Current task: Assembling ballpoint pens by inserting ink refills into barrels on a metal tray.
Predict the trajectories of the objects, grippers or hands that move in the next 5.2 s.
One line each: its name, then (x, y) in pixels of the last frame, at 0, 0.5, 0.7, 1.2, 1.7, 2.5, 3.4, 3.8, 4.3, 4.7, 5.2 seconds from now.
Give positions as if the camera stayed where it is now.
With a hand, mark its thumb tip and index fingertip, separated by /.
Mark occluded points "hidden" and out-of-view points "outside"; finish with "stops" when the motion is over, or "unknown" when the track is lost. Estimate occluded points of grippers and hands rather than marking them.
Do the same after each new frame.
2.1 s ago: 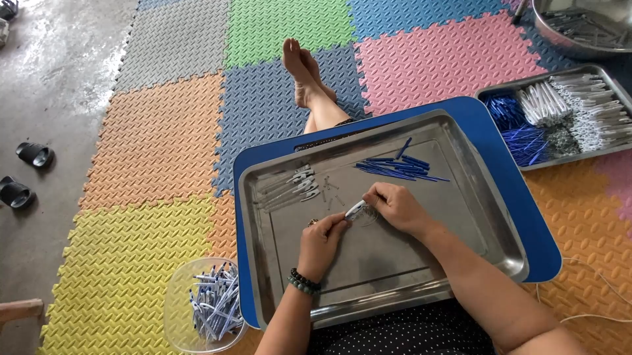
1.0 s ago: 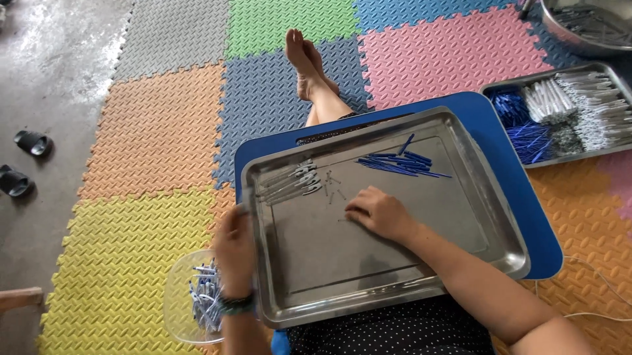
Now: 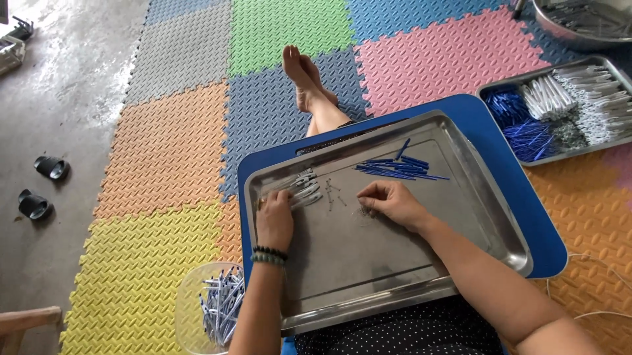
clear pen barrel with white clip: (301, 202) (349, 212) (351, 211) (336, 205) (332, 201) (340, 208) (330, 205) (335, 206) (343, 210) stops
thin blue ink refill: hidden hidden hidden hidden (382, 171) (364, 187) hidden hidden hidden hidden hidden
blue pen plunger tube: hidden hidden hidden hidden hidden hidden (367, 172) (364, 177) (363, 183) (362, 192) (359, 195)
left hand: (290, 201)/(290, 197) (343, 225)/(348, 214) (345, 224)/(351, 215) (334, 218)/(341, 207) (330, 216)/(332, 206) (335, 217)/(338, 208) (330, 216)/(333, 206) (331, 217)/(335, 208) (338, 221)/(342, 212) stops
right hand: (360, 201)/(359, 196) (360, 190)/(362, 185) (362, 189)/(363, 185) (382, 177)/(379, 174) (393, 175)/(396, 177) (376, 176)/(373, 177) (373, 175)/(375, 171) (368, 183)/(364, 178) (361, 192)/(365, 168) (367, 185)/(366, 179) (364, 190)/(360, 188)

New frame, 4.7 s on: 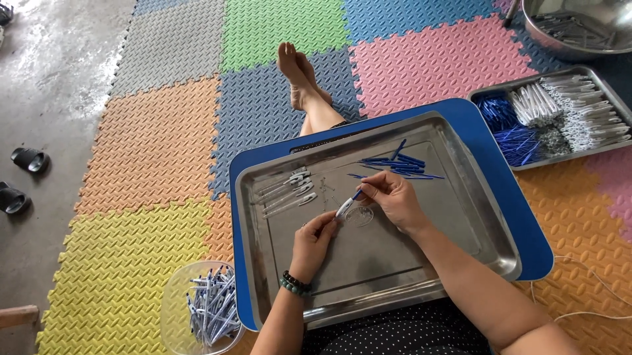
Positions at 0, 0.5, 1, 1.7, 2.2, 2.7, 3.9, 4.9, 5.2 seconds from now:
clear pen barrel with white clip: (341, 213) (342, 211) (342, 213) (280, 206) hidden hidden hidden hidden hidden
clear pen barrel with white clip: (291, 204) (291, 204) (291, 204) (291, 204) (291, 204) (301, 205) (321, 208) (336, 214) (342, 222)
thin blue ink refill: hidden hidden (376, 179) (376, 179) (376, 179) (376, 179) (378, 179) (351, 200) hidden
left hand: (332, 223)/(337, 214) (331, 222)/(336, 215) (335, 222)/(336, 215) (277, 222)/(281, 211) (207, 260)/(200, 248) (297, 209)/(298, 204) (322, 215)/(323, 206) (329, 222)/(332, 213) (336, 226)/(339, 217)
right hand: (363, 187)/(362, 181) (360, 192)/(356, 189) (354, 197)/(352, 198) (350, 197)/(347, 187) (350, 207)/(339, 211) (355, 197)/(351, 189) (388, 180)/(389, 177) (355, 201)/(352, 200) (353, 210)/(349, 203)

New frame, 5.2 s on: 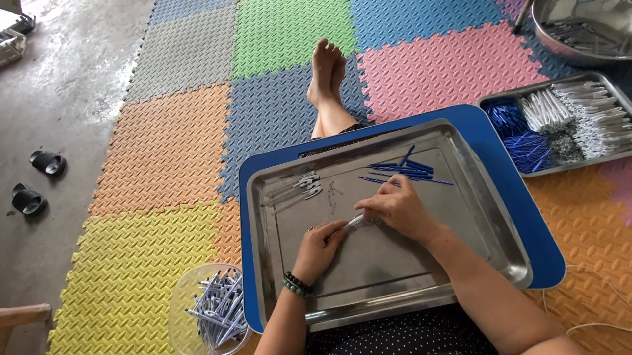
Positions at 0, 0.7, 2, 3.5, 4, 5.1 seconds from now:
clear pen barrel with white clip: (350, 225) (332, 217) (342, 217) (348, 221) stops
blue pen plunger tube: hidden (411, 166) (368, 194) (365, 201) (363, 204) hidden
left hand: (343, 229)/(346, 221) (333, 225)/(335, 212) (337, 229)/(341, 217) (339, 230)/(342, 224) stops
right hand: (360, 214)/(357, 207) (414, 165)/(412, 161) (369, 196)/(364, 178) (372, 194)/(367, 191) (366, 198)/(363, 201) (361, 202)/(363, 213)

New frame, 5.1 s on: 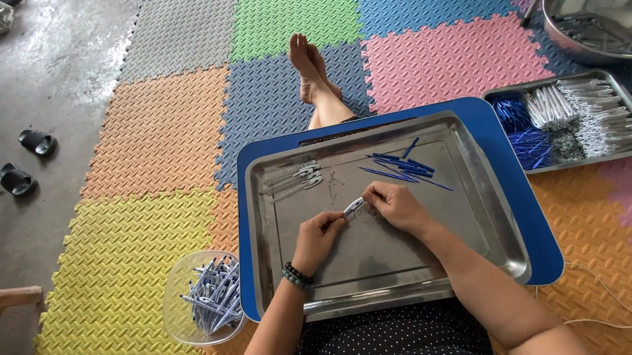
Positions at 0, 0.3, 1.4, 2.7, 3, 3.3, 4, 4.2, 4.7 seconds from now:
clear pen barrel with white clip: (350, 210) (352, 210) (206, 238) hidden hidden hidden hidden hidden hidden
clear pen barrel with white clip: (298, 189) (298, 189) (298, 189) (353, 204) (352, 205) (354, 206) (342, 200) stops
left hand: (341, 220)/(344, 216) (342, 220)/(345, 216) (206, 250)/(210, 242) (338, 216)/(343, 208) (336, 218)/(344, 208) (336, 219)/(344, 210) (328, 213)/(337, 208) stops
right hand: (363, 193)/(365, 203) (366, 191)/(372, 205) (355, 204)/(332, 200) (369, 190)/(367, 188) (372, 192)/(370, 191) (373, 193)/(369, 192) (388, 176)/(390, 175) stops

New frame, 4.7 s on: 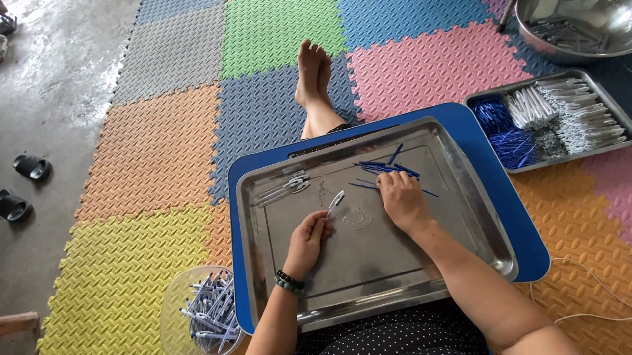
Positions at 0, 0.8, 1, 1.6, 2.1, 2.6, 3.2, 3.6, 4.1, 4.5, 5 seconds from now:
clear pen barrel with white clip: (333, 206) (339, 212) (343, 213) (323, 206) (337, 209) (342, 211) stops
thin blue ink refill: (374, 183) (367, 192) (364, 194) hidden hidden hidden hidden hidden hidden hidden hidden
blue pen plunger tube: hidden hidden hidden (406, 171) (370, 186) (363, 197) (366, 190) (362, 191) (361, 194) (359, 197) hidden
right hand: (378, 185)/(382, 184) (373, 185)/(373, 182) (368, 191)/(365, 190) (407, 173)/(410, 166) (373, 188)/(371, 184) (364, 194)/(360, 192) (360, 193)/(366, 185) (365, 188)/(362, 184) (367, 189)/(362, 188) (364, 193)/(357, 193) (358, 194)/(356, 202)

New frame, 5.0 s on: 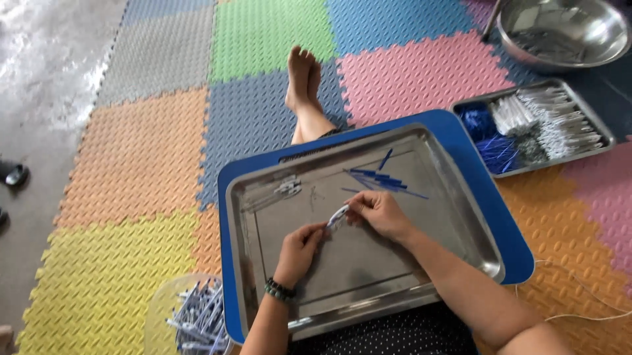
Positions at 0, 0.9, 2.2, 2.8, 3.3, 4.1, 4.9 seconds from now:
clear pen barrel with white clip: hidden hidden (276, 198) (313, 204) (328, 220) (328, 223) (335, 227)
thin blue ink refill: hidden hidden hidden (407, 196) (407, 196) (394, 198) (355, 201)
left hand: (318, 232)/(326, 225) (323, 231)/(329, 223) (249, 218)/(251, 202) (307, 220)/(310, 210) (323, 233)/(327, 224) (322, 234)/(327, 225) (326, 240)/(333, 231)
right hand: (349, 200)/(346, 208) (352, 200)/(361, 218) (376, 171)/(381, 169) (344, 186)/(346, 179) (336, 202)/(338, 197) (400, 199)/(395, 195) (359, 198)/(361, 188)

